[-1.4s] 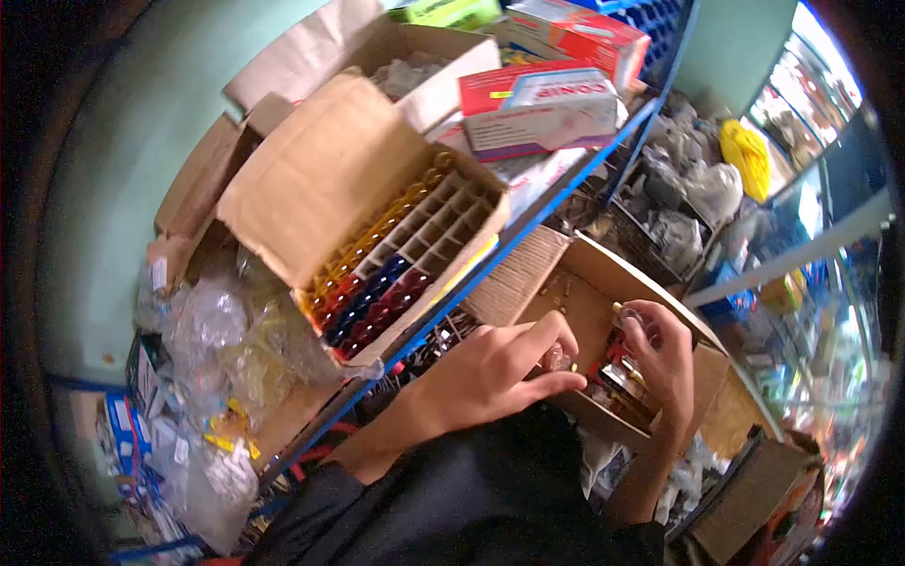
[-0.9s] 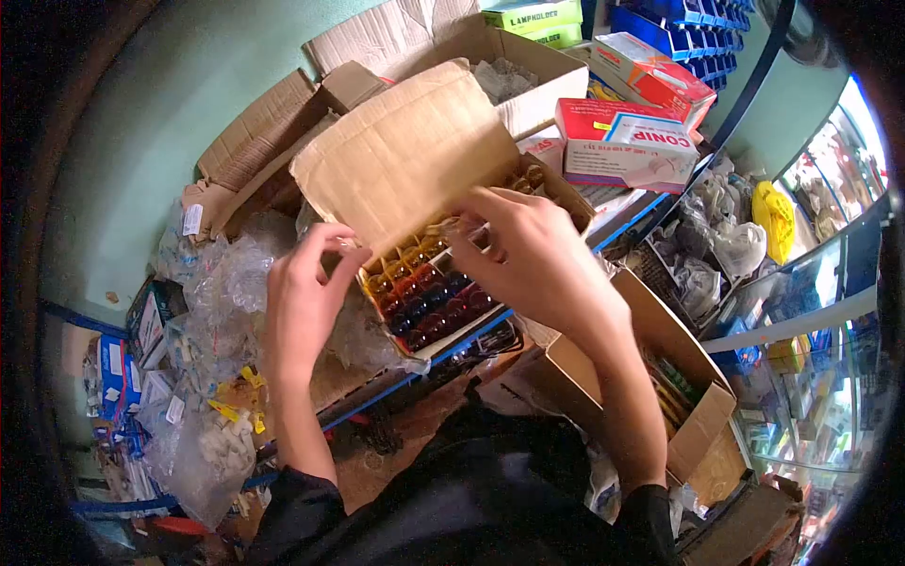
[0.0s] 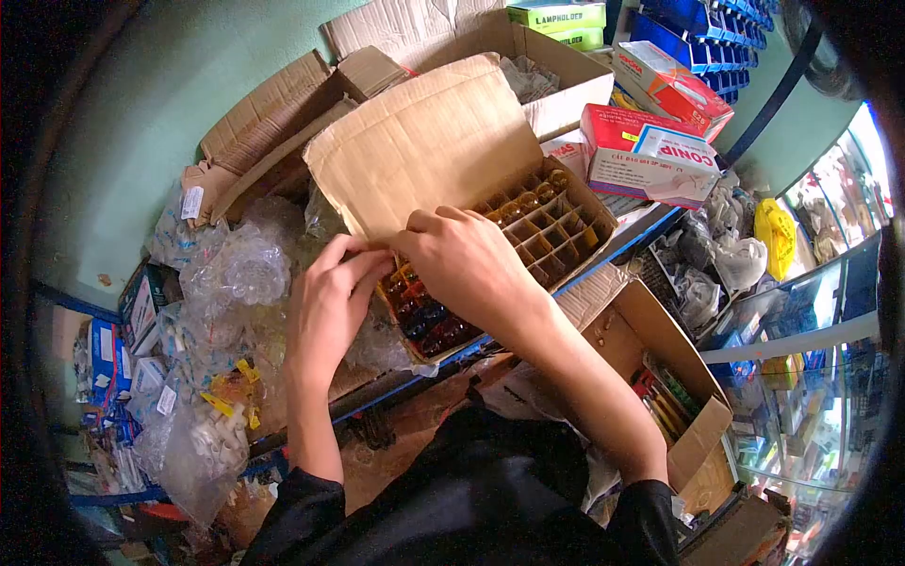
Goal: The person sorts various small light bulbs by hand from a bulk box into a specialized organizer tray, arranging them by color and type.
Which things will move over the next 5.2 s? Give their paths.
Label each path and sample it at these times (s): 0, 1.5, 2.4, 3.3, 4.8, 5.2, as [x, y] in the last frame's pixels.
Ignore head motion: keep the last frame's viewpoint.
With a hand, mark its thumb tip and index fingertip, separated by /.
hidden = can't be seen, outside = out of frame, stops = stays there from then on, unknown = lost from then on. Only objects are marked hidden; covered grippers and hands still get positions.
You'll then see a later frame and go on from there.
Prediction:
small yellowish light bulb: [631, 337] [631, 337] [631, 337] [613, 329] [437, 216] [435, 217]
small yellowish light bulb: [619, 323] [619, 323] [619, 323] hidden [608, 226] [487, 186]
left hand: [384, 265]/[381, 252] [448, 225]/[441, 218] [649, 513]/[653, 513] [696, 495]/[702, 504] [436, 231]/[436, 199] [436, 235]/[440, 207]
right hand: [419, 256]/[409, 241] [554, 265]/[556, 255] [650, 342]/[651, 341] [590, 335]/[603, 336] [617, 234]/[609, 215] [478, 191]/[489, 187]

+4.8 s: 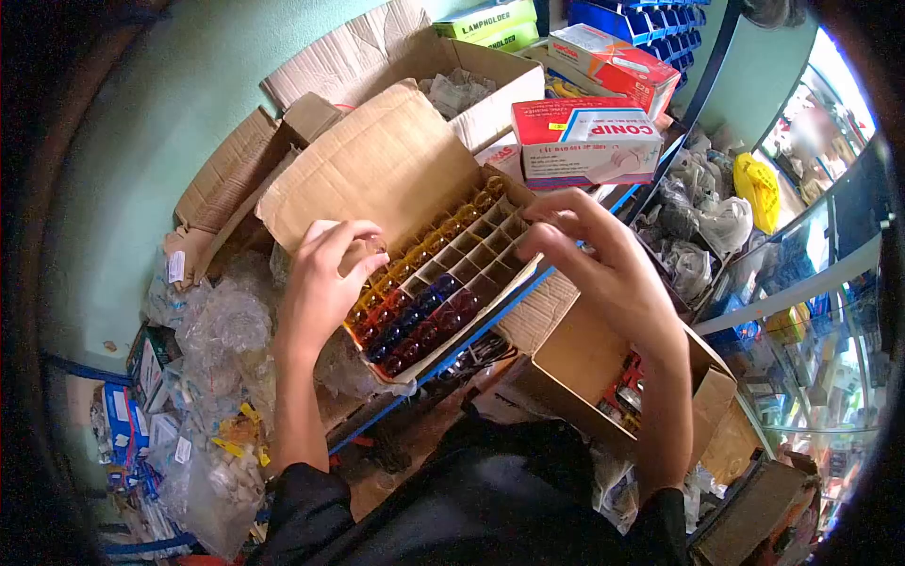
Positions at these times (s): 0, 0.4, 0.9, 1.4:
small yellowish light bulb: [542, 222] [418, 207] [411, 214] [411, 219]
right hand: [535, 231]/[531, 213] [404, 217]/[419, 210] [393, 230]/[407, 210] [398, 221]/[419, 217]

